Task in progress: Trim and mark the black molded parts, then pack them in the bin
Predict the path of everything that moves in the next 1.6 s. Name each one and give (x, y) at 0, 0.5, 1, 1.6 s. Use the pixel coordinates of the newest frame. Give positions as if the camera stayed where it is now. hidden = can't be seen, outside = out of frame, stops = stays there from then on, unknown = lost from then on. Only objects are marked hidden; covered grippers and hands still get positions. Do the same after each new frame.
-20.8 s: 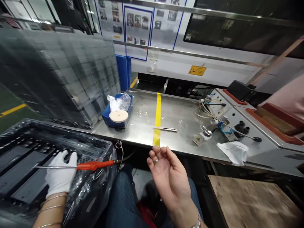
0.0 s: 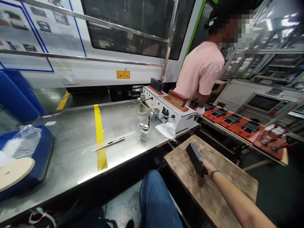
black molded part: (196, 159) (171, 176) (129, 204) outside
silver trimming knife: (114, 141) (114, 141) (114, 141) (121, 144)

